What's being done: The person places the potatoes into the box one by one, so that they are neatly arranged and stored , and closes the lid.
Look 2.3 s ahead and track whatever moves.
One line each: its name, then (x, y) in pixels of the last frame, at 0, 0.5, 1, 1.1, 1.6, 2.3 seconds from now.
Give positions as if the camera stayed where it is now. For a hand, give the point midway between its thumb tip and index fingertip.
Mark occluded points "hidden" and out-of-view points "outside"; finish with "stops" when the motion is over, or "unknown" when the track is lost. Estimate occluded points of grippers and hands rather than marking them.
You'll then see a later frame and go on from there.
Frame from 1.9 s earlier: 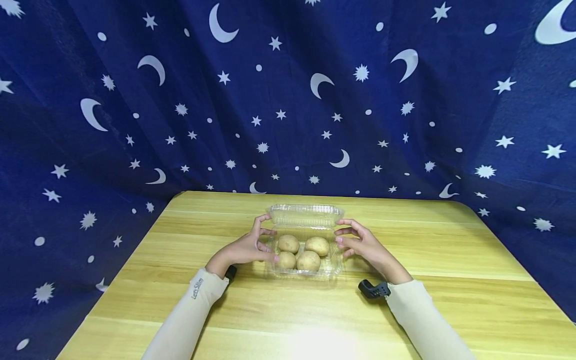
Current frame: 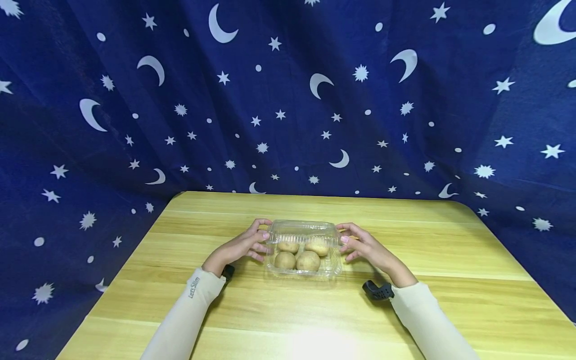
clear plastic clamshell box lid: (304, 232) (304, 238) (304, 243) (304, 244) (304, 247) hidden
left hand: (275, 230) (277, 234) (279, 240) stops
right hand: (346, 236) (344, 239) (343, 244) stops

